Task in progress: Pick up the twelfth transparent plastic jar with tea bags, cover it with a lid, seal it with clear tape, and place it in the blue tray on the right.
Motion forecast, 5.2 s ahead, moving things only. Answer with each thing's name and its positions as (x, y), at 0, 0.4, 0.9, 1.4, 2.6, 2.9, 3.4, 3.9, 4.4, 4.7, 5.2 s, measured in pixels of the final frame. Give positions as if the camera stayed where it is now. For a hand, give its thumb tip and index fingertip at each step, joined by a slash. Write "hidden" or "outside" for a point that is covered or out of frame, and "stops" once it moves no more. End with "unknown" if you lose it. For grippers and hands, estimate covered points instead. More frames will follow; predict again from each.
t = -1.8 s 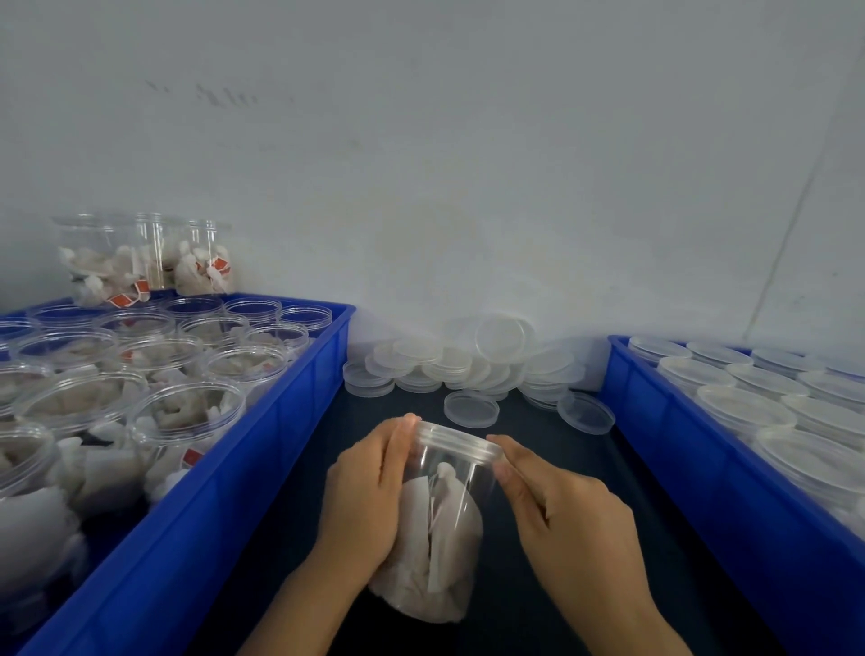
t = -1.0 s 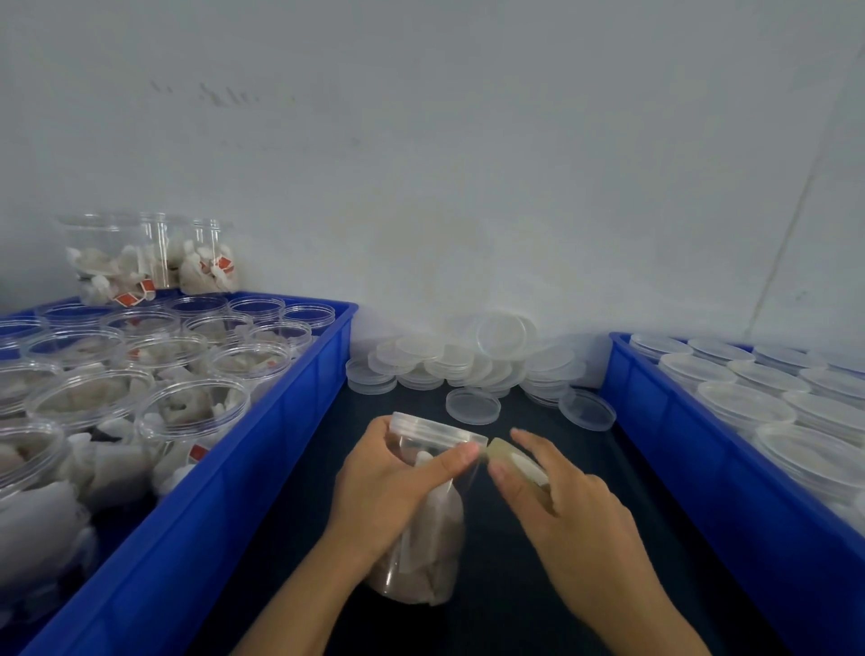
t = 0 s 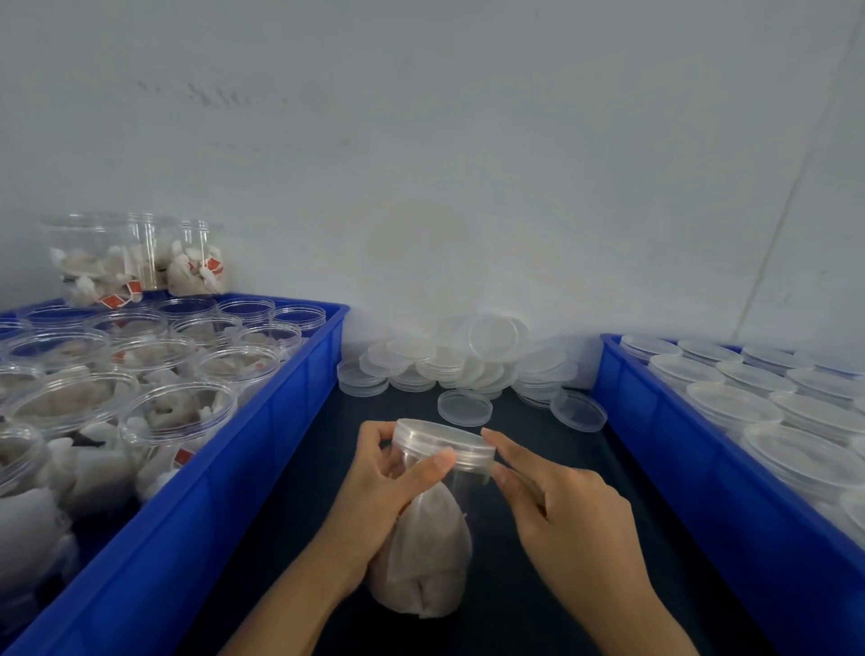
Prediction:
clear lidded plastic jar of tea bags: (430, 521) (435, 516) (425, 514) (426, 517) (412, 518) (422, 520) (435, 502) (415, 503) (425, 519) (426, 519) (432, 509)
roll of clear yellowish tape: hidden hidden hidden hidden (521, 466) (521, 464) (524, 487) (524, 469) (528, 476) (526, 476) (521, 476)
left hand: (449, 468)/(422, 427) (411, 430)/(434, 433) (485, 468)/(414, 402) (484, 473)/(423, 414) (450, 473)/(443, 440) (451, 486)/(420, 421) (441, 440)/(418, 386) (466, 465)/(408, 410) (465, 477)/(433, 419) (455, 469)/(418, 424) (499, 479)/(404, 390)
right hand: (490, 464)/(481, 405) (498, 456)/(485, 403) (479, 477)/(476, 449) (488, 453)/(486, 408) (491, 461)/(511, 502) (497, 466)/(509, 496) (481, 472)/(469, 425) (483, 459)/(500, 387) (493, 458)/(480, 413) (480, 460)/(470, 413) (486, 465)/(483, 408)

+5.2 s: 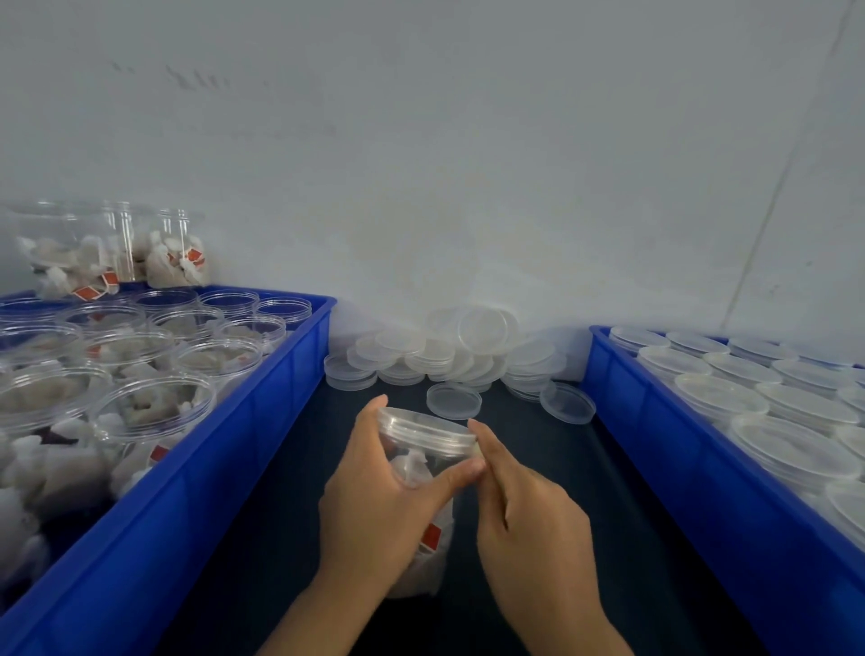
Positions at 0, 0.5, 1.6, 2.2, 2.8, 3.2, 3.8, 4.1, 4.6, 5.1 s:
clear lidded plastic jar of tea bags: (418, 505) (398, 512) (415, 514) (410, 508) (389, 501) (386, 496) (395, 503) (405, 511) (409, 486) (404, 497)
roll of clear yellowish tape: (508, 470) (503, 470) (509, 481) (491, 489) (488, 491) (489, 489) (501, 481) (507, 486) (514, 476) (521, 467)
left hand: (486, 473)/(389, 383) (450, 468)/(400, 409) (438, 470)/(431, 412) (466, 476)/(407, 393) (412, 477)/(397, 403) (403, 462)/(388, 400) (420, 482)/(408, 406) (435, 506)/(405, 396) (464, 509)/(403, 381) (444, 501)/(412, 406)
right hand: (472, 459)/(470, 401) (463, 453)/(489, 394) (465, 461)/(468, 420) (458, 463)/(470, 410) (447, 467)/(442, 398) (421, 494)/(406, 422) (465, 459)/(448, 409) (463, 457)/(468, 393) (460, 461)/(453, 408) (465, 462)/(495, 508)

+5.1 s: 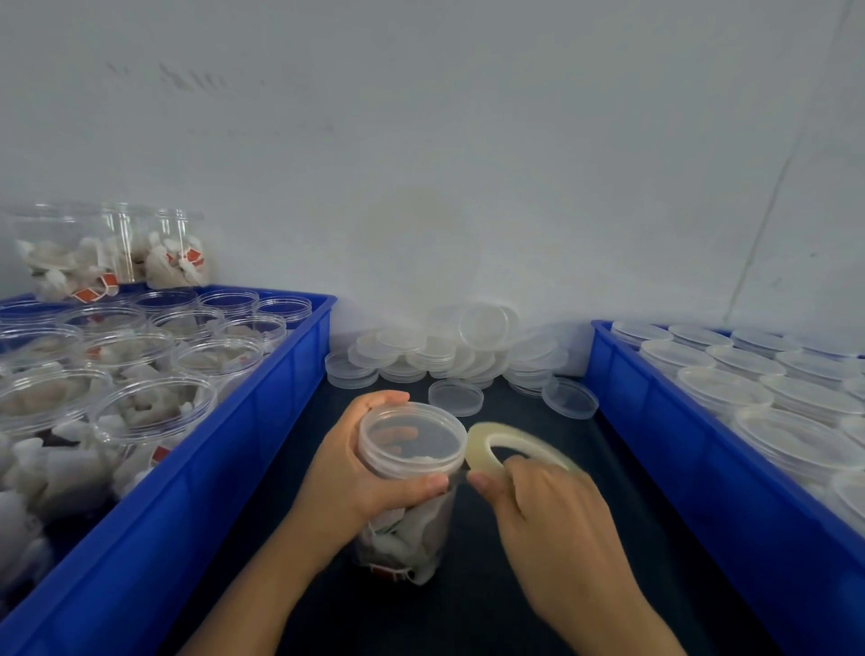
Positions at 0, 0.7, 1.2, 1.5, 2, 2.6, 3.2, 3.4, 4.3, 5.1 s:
clear lidded plastic jar of tea bags: (407, 495) (416, 508) (418, 495) (414, 498) (420, 509) stops
roll of clear yellowish tape: (524, 463) (512, 466) (510, 470) (523, 453) (527, 445) (515, 468) (518, 466) (525, 465) (512, 465) (544, 432)
left hand: (448, 498)/(414, 403) (448, 510)/(428, 404) (483, 503)/(426, 374) (470, 492)/(431, 396) (461, 517)/(446, 406) (450, 527)/(473, 392) (508, 495)/(462, 392) (490, 492)/(472, 395) (490, 470)/(461, 394) (487, 475)/(461, 392)
right hand: (468, 459)/(499, 504) (480, 472)/(492, 492) (457, 469)/(495, 496) (476, 468)/(503, 492) (471, 456)/(491, 456) (472, 472)/(494, 494) (474, 468)/(497, 482) (467, 476)/(498, 490) (481, 454)/(491, 470) (481, 447)/(496, 456)

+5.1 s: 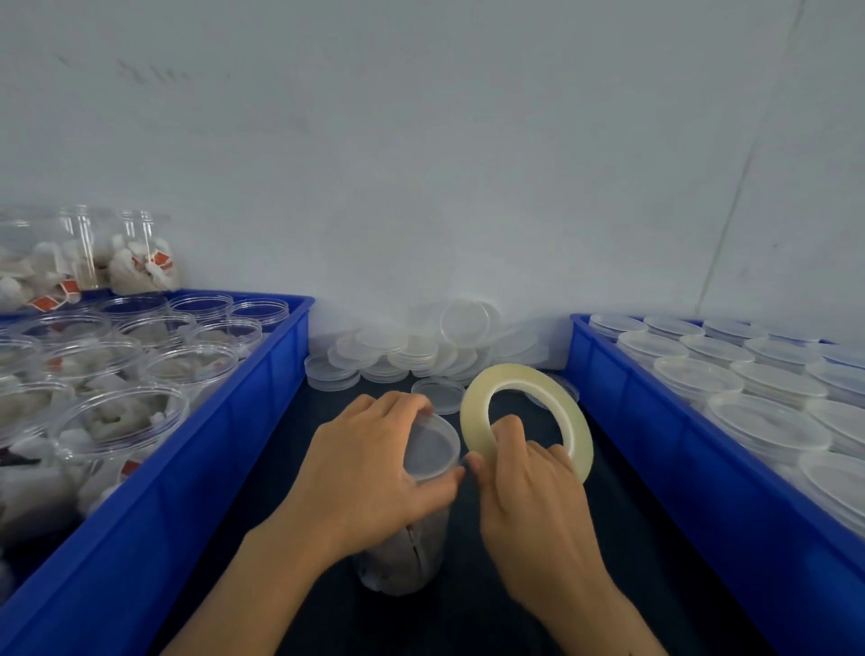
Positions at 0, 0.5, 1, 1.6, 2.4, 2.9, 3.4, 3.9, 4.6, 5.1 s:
clear lidded plastic jar of tea bags: (408, 506) (410, 508) (407, 508) (406, 509) (435, 529) (435, 529) (431, 530) (433, 526) (432, 521) (435, 529)
roll of clear yellowish tape: (526, 427) (522, 445) (514, 436) (486, 427) (515, 396) (503, 432) (517, 442) (515, 455) (523, 505) (523, 505)
left hand: (471, 473)/(443, 391) (472, 479)/(445, 401) (474, 470)/(444, 388) (475, 466)/(442, 385) (507, 492)/(479, 396) (503, 490)/(474, 401) (520, 424)/(516, 395) (504, 424)/(490, 422) (457, 516)/(423, 435) (453, 483)/(437, 434)
right hand: (464, 445)/(480, 454) (460, 437)/(476, 447) (464, 417)/(476, 422) (473, 421)/(474, 431) (509, 387)/(504, 406) (495, 412)/(500, 451) (508, 474)/(499, 458) (509, 446)/(520, 481) (477, 441)/(467, 410) (467, 449)/(456, 413)

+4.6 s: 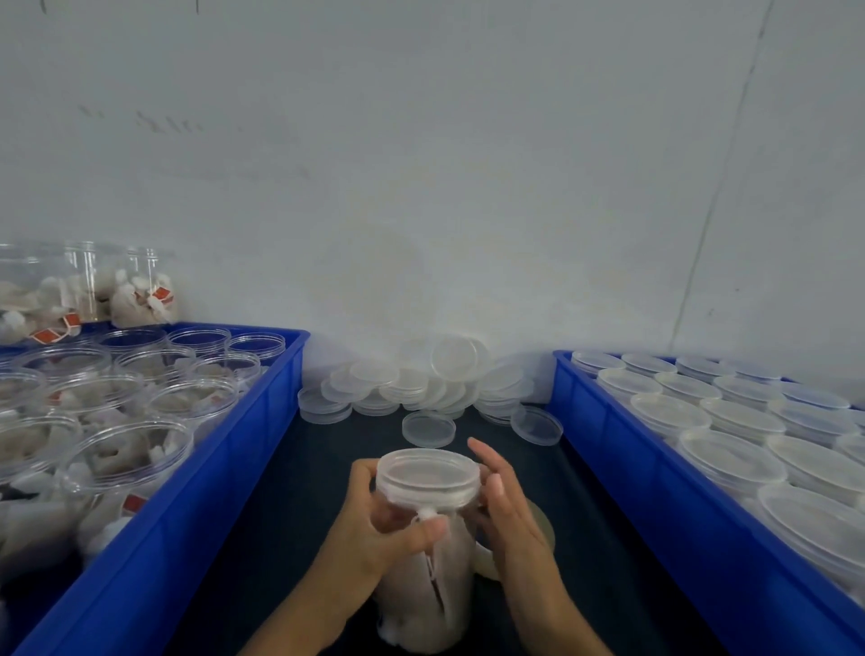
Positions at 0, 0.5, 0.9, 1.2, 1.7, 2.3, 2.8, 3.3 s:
clear lidded plastic jar of tea bags: (426, 552) (428, 560) (428, 556) (439, 544) (570, 554) outside outside outside
left hand: (450, 546)/(417, 468) (446, 514)/(430, 468) (451, 499)/(427, 470) (469, 520)/(436, 466) (631, 570)/(557, 456) outside outside outside
right hand: (468, 475)/(459, 445) (459, 482)/(448, 448) (459, 478)/(446, 443) (471, 486)/(468, 440) (552, 520)/(592, 450) outside outside outside

